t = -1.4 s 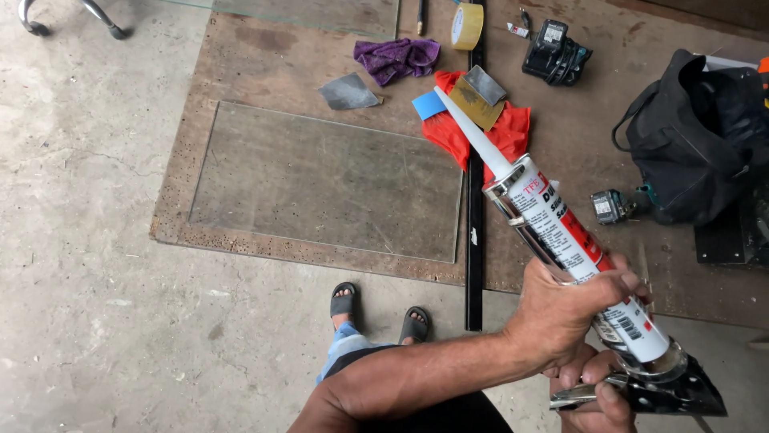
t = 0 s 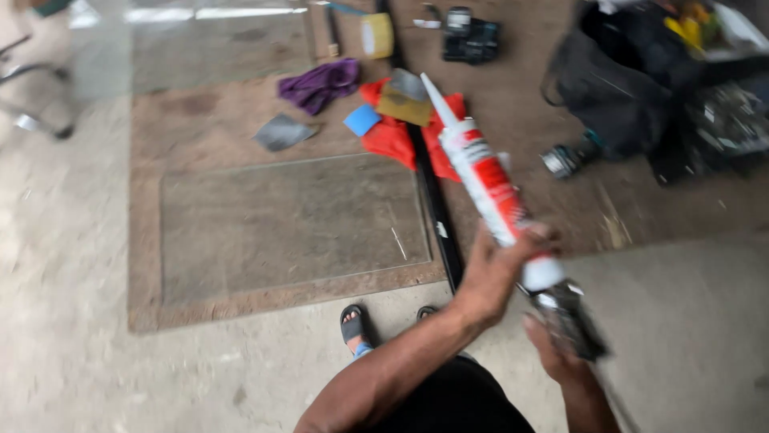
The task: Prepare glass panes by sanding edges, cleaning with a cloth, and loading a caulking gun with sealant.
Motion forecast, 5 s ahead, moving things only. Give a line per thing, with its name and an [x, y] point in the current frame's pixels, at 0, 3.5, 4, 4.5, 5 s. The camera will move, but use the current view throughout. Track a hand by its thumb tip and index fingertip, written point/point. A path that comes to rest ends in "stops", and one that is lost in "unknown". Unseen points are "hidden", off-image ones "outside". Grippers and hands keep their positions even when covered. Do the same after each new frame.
caulking gun with sealant tube: [509, 223] hidden hidden [206, 323] [205, 313]
yellow and black utility knife: hidden outside outside outside [329, 398]
right hand: [528, 320]/[542, 304] outside outside outside [311, 423]/[333, 382]

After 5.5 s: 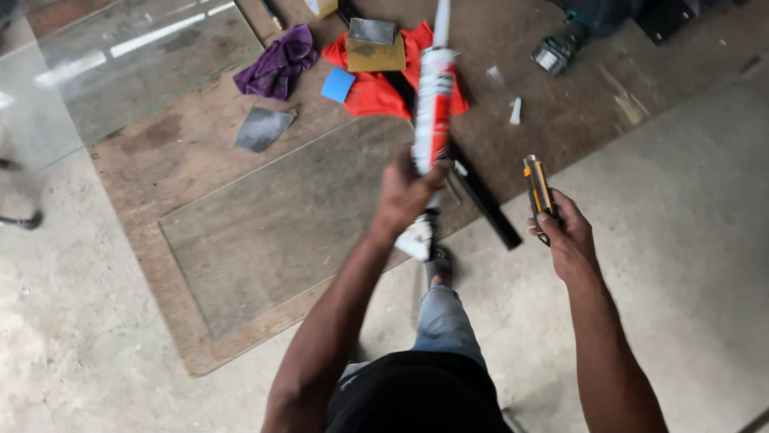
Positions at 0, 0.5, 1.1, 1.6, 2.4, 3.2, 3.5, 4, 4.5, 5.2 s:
caulking gun with sealant tube: [430, 138] [491, 79] [488, 71] stops
yellow and black utility knife: [540, 196] [556, 104] [542, 89] stops
rectangular glass pane: [300, 223] [300, 223] [300, 223] [317, 210] [309, 196] [313, 191] [313, 189] [311, 187] [312, 200] [302, 205]
left hand: [445, 162]/[428, 151] [513, 88]/[491, 97] [404, 174]/[367, 162] [327, 282]/[282, 253] [312, 264]/[274, 230] [253, 258]/[211, 250] [228, 269]/[201, 270] [244, 271]/[215, 267] [251, 284]/[207, 269] [225, 268]/[198, 271]
right hand: [539, 214]/[545, 192] [563, 118]/[565, 98] [512, 150]/[504, 134] [436, 214]/[444, 183] [432, 198]/[443, 170] [431, 200]/[442, 170] [434, 197]/[444, 168] [434, 196]/[445, 167] [432, 197]/[442, 169] [424, 201]/[435, 170]

